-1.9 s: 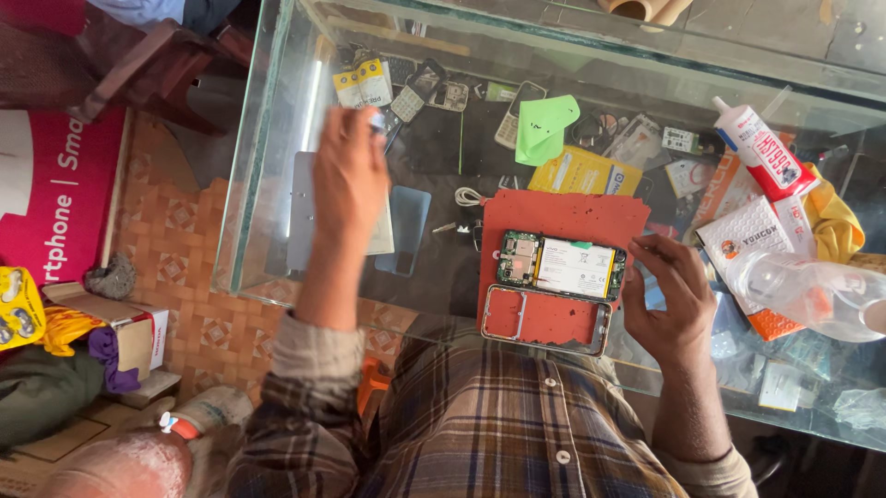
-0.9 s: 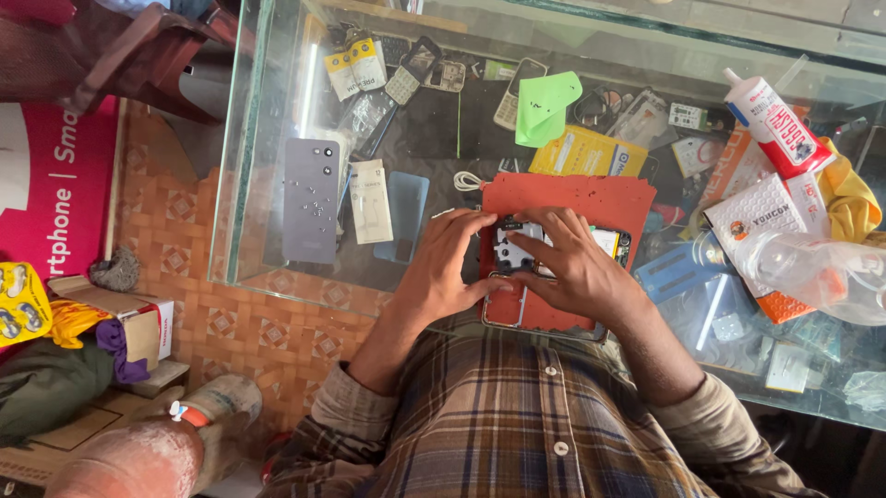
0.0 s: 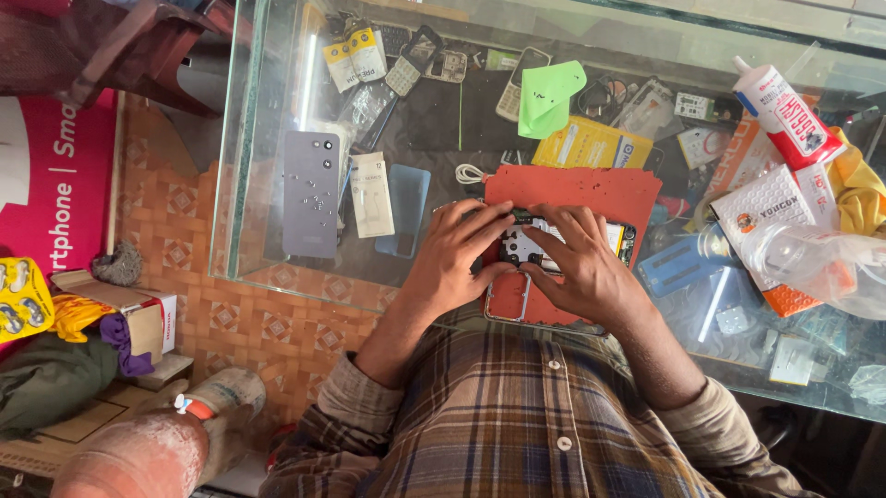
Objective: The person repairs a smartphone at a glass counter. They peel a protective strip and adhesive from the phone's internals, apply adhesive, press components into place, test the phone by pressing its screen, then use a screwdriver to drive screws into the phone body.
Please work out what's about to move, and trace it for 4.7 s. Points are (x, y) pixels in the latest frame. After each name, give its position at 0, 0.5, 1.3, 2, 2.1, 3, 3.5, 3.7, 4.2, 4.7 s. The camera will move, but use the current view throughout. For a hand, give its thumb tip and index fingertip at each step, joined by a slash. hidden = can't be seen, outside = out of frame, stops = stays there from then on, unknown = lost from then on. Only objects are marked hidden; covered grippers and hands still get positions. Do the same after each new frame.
silver phone frame: (545, 300) (545, 300) (550, 299) (562, 244) stops
left hand: (507, 270)/(509, 219) (505, 258)/(516, 230) (478, 319)/(485, 307) (505, 214)/(500, 198) (520, 255)/(498, 201) (510, 273)/(514, 209) (517, 272)/(518, 202) (515, 273)/(518, 202) (513, 269)/(519, 203) (509, 264)/(515, 201)
right hand: (526, 271)/(524, 227) (528, 264)/(521, 229) (612, 343)/(616, 311) (604, 294)/(626, 216) (603, 293)/(625, 216) (609, 285)/(624, 211) (607, 288)/(625, 215) (608, 287)/(627, 213) (609, 285)/(624, 215) (748, 271)/(876, 297)

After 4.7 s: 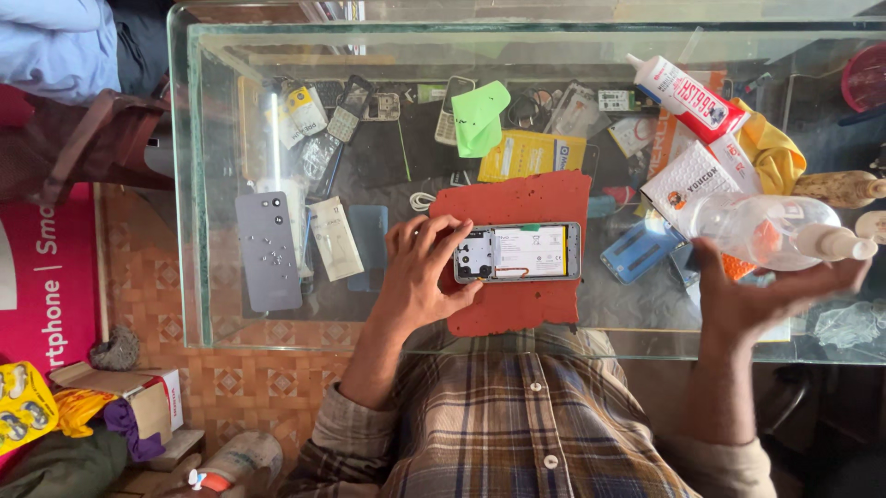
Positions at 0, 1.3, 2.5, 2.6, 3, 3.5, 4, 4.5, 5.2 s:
clear plastic bottle: (773, 231) (864, 240) (845, 241) stops
white and orange bubble envelope: (695, 194) (695, 194) (660, 296) hidden hidden hidden hidden hidden hidden
right hand: (705, 247)/(831, 250) (777, 254)/(854, 254) (681, 375)/(669, 366) (642, 379)/(637, 371) (598, 320)/(601, 283) (559, 287)/(562, 217) (554, 293)/(556, 217) (582, 295)/(583, 221) (572, 293)/(584, 217)

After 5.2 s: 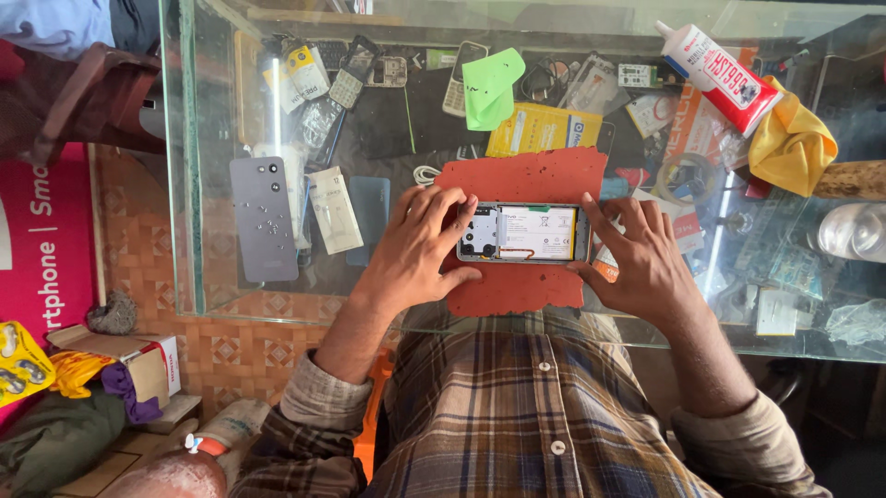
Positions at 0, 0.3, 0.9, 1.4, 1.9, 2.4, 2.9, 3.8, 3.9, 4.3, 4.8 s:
opened smartphone with white battery: (523, 232) (521, 232) (529, 217) (527, 201) (510, 215) (508, 223) (531, 221) (558, 240) (557, 235) (534, 240) (517, 236)
silver phone frame: (523, 232) (521, 232) (529, 220) (527, 199) (517, 200) (510, 207) (531, 207) (558, 238) (557, 232) (534, 240) (517, 235)
left hand: (475, 275)/(470, 201) (475, 266)/(473, 206) (490, 224)/(504, 208) (487, 220)/(488, 181) (468, 207)/(474, 178) (477, 219)/(483, 189) (493, 227)/(502, 201) (530, 258)/(541, 218) (516, 253)/(528, 226) (496, 258)/(507, 242) (488, 247)/(491, 227)
right hand: (569, 273)/(586, 194) (561, 283)/(567, 208) (557, 232)/(558, 216) (568, 210)/(568, 193) (554, 230)/(562, 205) (557, 228)/(550, 214) (574, 228)/(582, 206) (611, 235)/(614, 230) (618, 230)/(616, 220) (550, 244)/(549, 229) (541, 246)/(538, 226)

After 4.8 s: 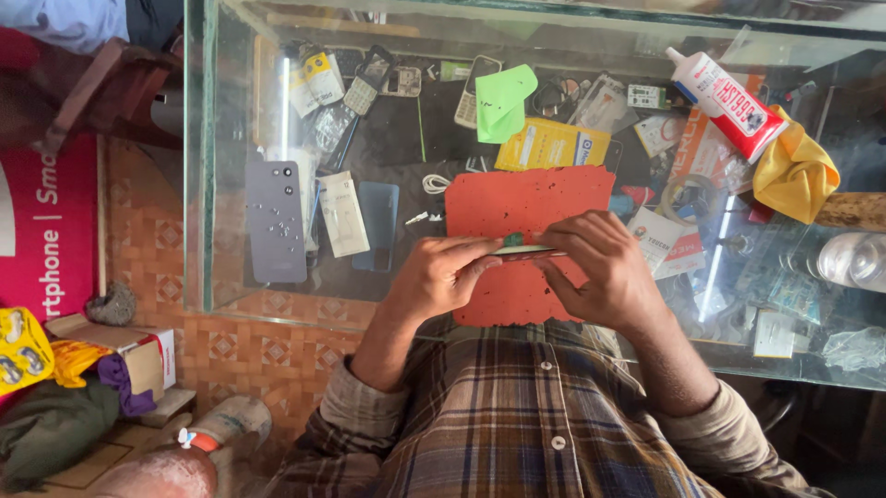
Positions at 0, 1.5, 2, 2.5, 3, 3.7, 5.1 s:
opened smartphone with white battery: (523, 252) (552, 266) (563, 272) (569, 253) (537, 249) (525, 308) (518, 233)
silver phone frame: (523, 250) (552, 266) (563, 272) (569, 249) (537, 249) (525, 308) hidden
left hand: (494, 261)/(497, 242) (540, 283)/(545, 258) (546, 283)/(563, 264) (544, 278)/(545, 242) (508, 254)/(519, 209) (527, 372)/(503, 291) (528, 205)/(520, 201)
right hand: (546, 263)/(544, 243) (575, 273)/(581, 253) (577, 275)/(582, 264) (609, 258)/(617, 246) (571, 261)/(572, 247) (586, 301)/(609, 291) (548, 278)/(547, 244)

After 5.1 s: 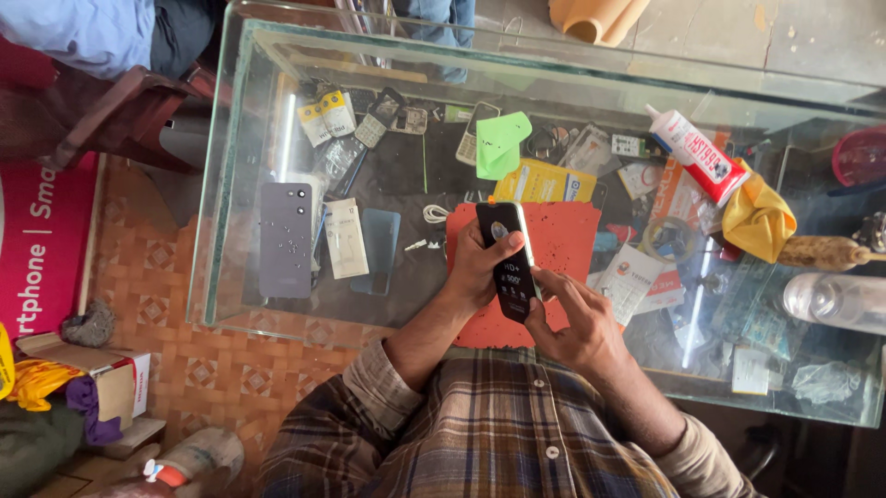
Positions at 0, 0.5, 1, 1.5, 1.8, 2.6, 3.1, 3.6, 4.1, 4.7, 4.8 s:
left hand: (519, 235)/(512, 232) (518, 231)/(511, 229) (517, 233)/(511, 229) (514, 232)/(510, 227) (513, 232)/(508, 227) (513, 234)/(508, 232) (513, 234)/(510, 232) (483, 218)/(508, 216) (498, 228)/(496, 221) (328, 225)/(262, 212) (335, 227)/(270, 211)
right hand: (536, 302)/(536, 269) (534, 302)/(535, 267) (533, 303)/(533, 270) (531, 303)/(530, 269) (531, 304)/(530, 268) (531, 304)/(529, 270) (534, 302)/(543, 262) (545, 281)/(546, 264) (558, 282)/(559, 271) (560, 284)/(550, 280) (566, 291)/(546, 280)

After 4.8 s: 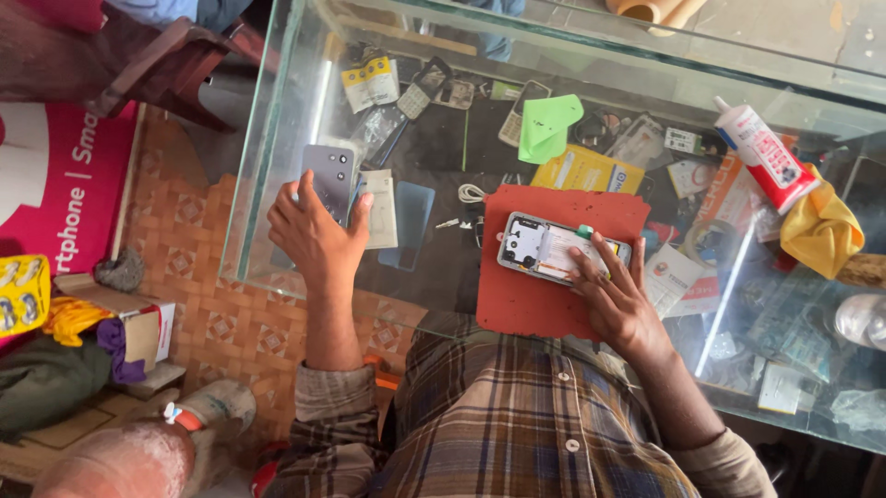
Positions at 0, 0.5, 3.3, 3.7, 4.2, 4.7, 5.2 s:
opened smartphone with white battery: (561, 250) (562, 253) (578, 257) stops
black and silver motherboard cover: (522, 242) (521, 244) (540, 248) stops
silver phone frame: (561, 250) (562, 253) (578, 257) stops
grey phone back cover holding screws: (325, 194) (374, 199) (372, 209) (372, 201) (439, 207) (479, 224) (475, 221)
left hand: (368, 196)/(306, 173) (414, 207)/(363, 179) (542, 282)/(538, 216) (368, 222)/(355, 194) (414, 247)/(419, 202) (455, 213)/(457, 197) (463, 200)/(458, 198)
right hand: (599, 287)/(579, 273) (584, 294)/(572, 275) (863, 358)/outside (589, 327)/(600, 323) (576, 329)/(600, 318) stops

